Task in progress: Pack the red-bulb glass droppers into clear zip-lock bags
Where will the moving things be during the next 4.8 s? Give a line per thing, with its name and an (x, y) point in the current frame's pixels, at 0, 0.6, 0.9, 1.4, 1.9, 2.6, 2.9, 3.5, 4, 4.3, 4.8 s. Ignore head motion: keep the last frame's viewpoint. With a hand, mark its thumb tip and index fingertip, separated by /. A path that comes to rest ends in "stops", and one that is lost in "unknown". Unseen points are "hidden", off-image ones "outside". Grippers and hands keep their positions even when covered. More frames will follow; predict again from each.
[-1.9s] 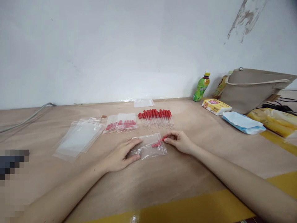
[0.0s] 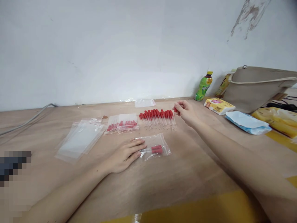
red-bulb glass dropper: (174, 115) (165, 136) (157, 142) (153, 147) stops
red-bulb glass dropper: hidden hidden hidden (170, 117) (170, 117) (171, 116) (175, 115) (175, 129) (158, 142) (154, 144) (152, 144)
right hand: (174, 103)/(176, 106) (170, 131)/(173, 130) (163, 141)/(164, 140) (165, 139)/(164, 135) (166, 143)/(163, 136) (171, 115)/(173, 117) (173, 111)/(175, 115) (173, 126)/(177, 122) (164, 141)/(165, 137) (162, 141)/(165, 137) (175, 119)/(176, 116)

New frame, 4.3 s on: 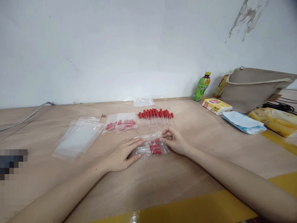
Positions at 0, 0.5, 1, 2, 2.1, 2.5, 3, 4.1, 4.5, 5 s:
clear zip-lock bag: (150, 146) (151, 145) (151, 145) (150, 145) (149, 144) (149, 146) (150, 146) (107, 118) (110, 124) (109, 125)
red-bulb glass dropper: (173, 119) (173, 118) (177, 118) (155, 139) (153, 139) (149, 140) (150, 140) hidden hidden hidden
left hand: (140, 155)/(146, 141) (140, 155)/(146, 142) (140, 155)/(145, 144) (140, 155)/(146, 140) (141, 155)/(146, 141) (140, 154)/(146, 140) (140, 155)/(147, 143) (110, 118)/(109, 114) (108, 125)/(109, 121) (87, 136)/(87, 133)
right hand: (160, 141)/(163, 137) (173, 118)/(175, 115) (173, 119)/(175, 108) (160, 140)/(159, 138) (159, 138)/(157, 138) (156, 137)/(158, 140) (157, 142)/(160, 140) (164, 136)/(167, 139) (165, 138)/(166, 140) (164, 139)/(166, 141)

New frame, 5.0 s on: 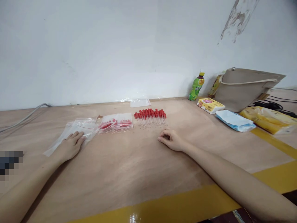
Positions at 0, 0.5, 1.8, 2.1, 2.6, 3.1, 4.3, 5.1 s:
clear zip-lock bag: (76, 134) (117, 138) (144, 145) (148, 145) (148, 145) (148, 145) (146, 144) (147, 142)
red-bulb glass dropper: (163, 116) (163, 116) (163, 116) (163, 116) (164, 115) (169, 112) (150, 146) (151, 147)
left hand: (84, 137)/(84, 134) (119, 147)/(126, 135) (137, 152)/(142, 141) (140, 152)/(144, 142) (140, 152)/(144, 143) unknown
right hand: (160, 138)/(162, 140) (164, 130)/(164, 130) (165, 158)/(156, 150) (166, 119)/(166, 121) (160, 111)/(162, 111) (169, 102)/(172, 105) (156, 143)/(158, 147) (160, 139)/(163, 139)

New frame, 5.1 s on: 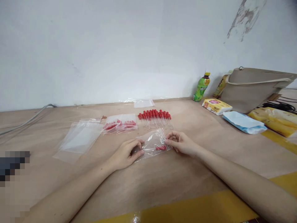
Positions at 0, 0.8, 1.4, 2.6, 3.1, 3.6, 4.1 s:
red-bulb glass dropper: (168, 116) (172, 123) (176, 128) (157, 145) stops
left hand: (143, 151)/(141, 151) (143, 152)/(148, 147) (143, 151)/(148, 145) (145, 153)/(150, 144) stops

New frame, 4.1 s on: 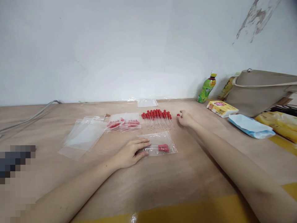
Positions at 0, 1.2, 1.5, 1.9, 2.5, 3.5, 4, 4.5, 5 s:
red-bulb glass dropper: (178, 118) (158, 141) stops
red-bulb glass dropper: hidden (169, 116) (169, 116) (169, 116) (173, 116) (178, 129) (166, 137) (160, 140) (158, 141)
left hand: (148, 152)/(153, 144) (148, 152)/(153, 142) (148, 152)/(153, 142) (148, 152)/(153, 142) (148, 152)/(153, 141) (148, 152)/(153, 142) (147, 152)/(151, 137) stops
right hand: (177, 117)/(179, 112) (165, 139)/(167, 140) (169, 135)/(169, 137) (170, 112)/(170, 111) (172, 108)/(173, 110) (185, 120)/(186, 124) (171, 135)/(171, 135) (169, 140)/(168, 135) (168, 137)/(170, 133)

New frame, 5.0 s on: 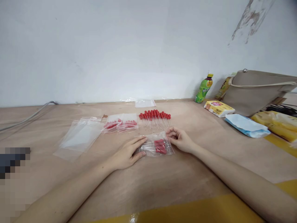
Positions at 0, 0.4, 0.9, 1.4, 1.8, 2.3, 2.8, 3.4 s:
red-bulb glass dropper: (169, 120) (169, 120) (175, 118) (175, 128) (165, 134) (157, 136) (155, 138) (155, 143)
right hand: (166, 138)/(168, 134) (171, 118)/(173, 117) (172, 117)/(174, 117) (178, 121)/(182, 120) (170, 131)/(173, 129) (162, 135)/(164, 134) (171, 136)/(164, 130) (168, 143)/(163, 143)

